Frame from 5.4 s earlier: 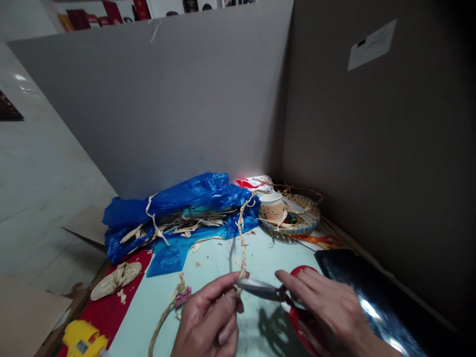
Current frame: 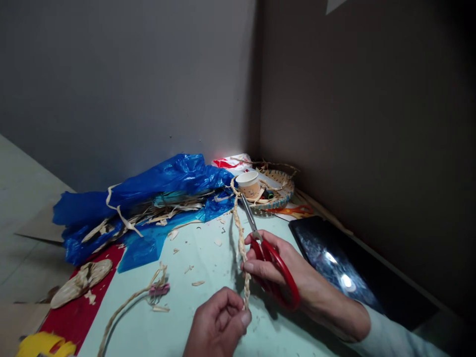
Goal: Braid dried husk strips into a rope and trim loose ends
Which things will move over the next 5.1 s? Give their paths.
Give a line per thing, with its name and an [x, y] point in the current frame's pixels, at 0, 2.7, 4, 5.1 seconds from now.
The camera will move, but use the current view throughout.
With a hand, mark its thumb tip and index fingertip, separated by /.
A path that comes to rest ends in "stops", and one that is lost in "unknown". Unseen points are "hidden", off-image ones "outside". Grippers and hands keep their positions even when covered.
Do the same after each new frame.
red-handled scissors: [263, 249] [270, 265] [255, 274] [261, 265]
braided husk rope: [246, 283] [216, 272] hidden [213, 274]
left hand: [260, 307]/[248, 317] [215, 277]/[224, 278] unknown
right hand: [243, 266]/[247, 246] [247, 264]/[252, 271] [263, 271]/[247, 260] [251, 266]/[248, 267]

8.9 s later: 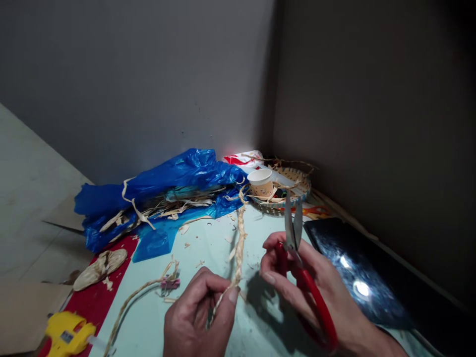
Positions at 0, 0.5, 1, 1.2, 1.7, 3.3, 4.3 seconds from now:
red-handled scissors: [297, 264] [266, 278] [267, 277] [265, 277] [280, 264] [280, 261] [267, 261]
braided husk rope: hidden hidden [223, 269] [222, 267] [226, 267] [257, 275] [209, 256]
right hand: [261, 271]/[267, 253] [264, 290]/[255, 265] [282, 287]/[255, 261] [278, 283]/[255, 260] [268, 262]/[262, 263] [255, 282]/[258, 255] [275, 265]/[262, 253]

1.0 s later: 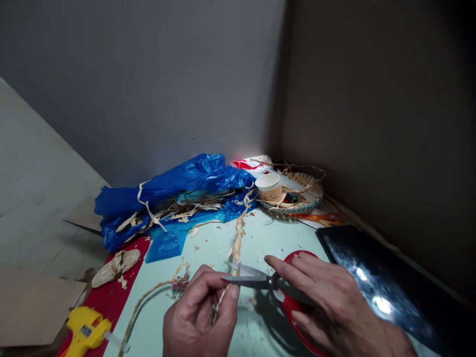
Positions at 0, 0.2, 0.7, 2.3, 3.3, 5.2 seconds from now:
red-handled scissors: [278, 284] [277, 283] [291, 271] [292, 267] [278, 267] [281, 269]
braided husk rope: [234, 273] [234, 270] [238, 271] [268, 281] [221, 259] [266, 290]
left hand: [242, 284]/[234, 295] [243, 283]/[235, 294] [240, 273]/[241, 285] unknown
right hand: [294, 295]/[266, 266] [290, 290]/[266, 266] [279, 268]/[273, 269] [266, 288]/[268, 260] [287, 272]/[273, 259] [260, 296]/[264, 262]

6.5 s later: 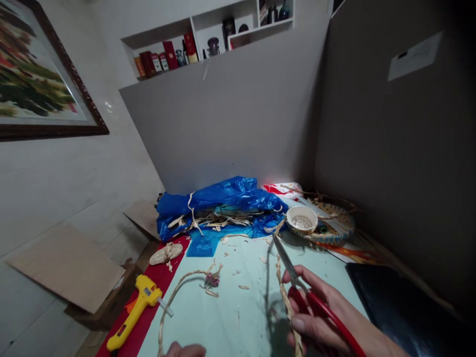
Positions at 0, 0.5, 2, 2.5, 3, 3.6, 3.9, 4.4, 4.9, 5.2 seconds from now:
red-handled scissors: [305, 293] [290, 321] hidden hidden [292, 306] [293, 296] [294, 294] [304, 285] [311, 293] [316, 293]
braided husk rope: [292, 319] [271, 314] [260, 319] [259, 320] [257, 354] [274, 313] [279, 301] [277, 289] [287, 299] [282, 306]
right hand: [291, 310]/[285, 285] [285, 348]/[280, 312] unknown

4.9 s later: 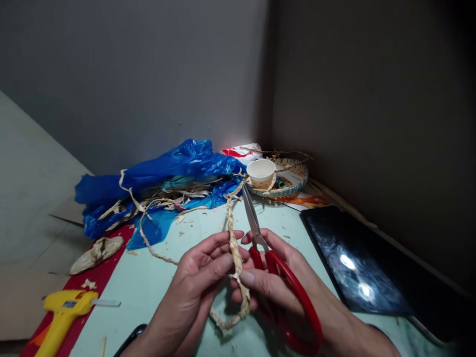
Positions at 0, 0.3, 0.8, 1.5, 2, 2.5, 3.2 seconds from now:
red-handled scissors: [266, 257] [272, 255] [267, 277] [247, 291] [242, 291] [246, 291] [264, 267]
braided husk rope: [239, 273] [233, 285] [231, 305] [210, 284] [217, 312] [217, 304] [228, 286]
left hand: [236, 252]/[242, 234] [230, 261]/[225, 244] [227, 276]/[222, 248] [212, 272]/[200, 237] [223, 280]/[206, 242] [216, 275]/[205, 246] [218, 270]/[209, 245]
right hand: [237, 272]/[239, 246] [238, 271]/[243, 244] [229, 303]/[242, 253] [241, 314]/[238, 278] [236, 306]/[235, 275] [248, 306]/[247, 311] [227, 318]/[239, 263]

